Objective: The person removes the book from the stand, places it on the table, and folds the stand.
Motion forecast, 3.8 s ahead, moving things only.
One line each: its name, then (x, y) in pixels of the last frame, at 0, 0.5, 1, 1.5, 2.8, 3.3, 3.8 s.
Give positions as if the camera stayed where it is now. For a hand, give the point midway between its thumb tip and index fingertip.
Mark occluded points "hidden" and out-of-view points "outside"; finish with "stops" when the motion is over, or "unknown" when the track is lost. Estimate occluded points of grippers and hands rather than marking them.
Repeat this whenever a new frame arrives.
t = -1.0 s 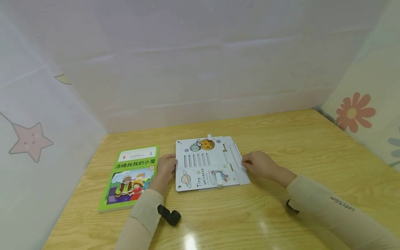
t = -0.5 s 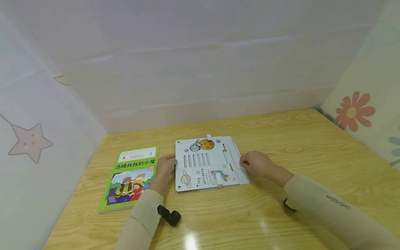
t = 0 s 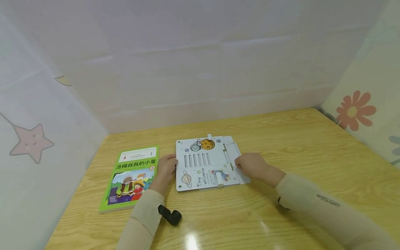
right hand: (244, 169) (243, 168) (243, 169) (223, 176) (221, 182) (215, 162) (212, 140)

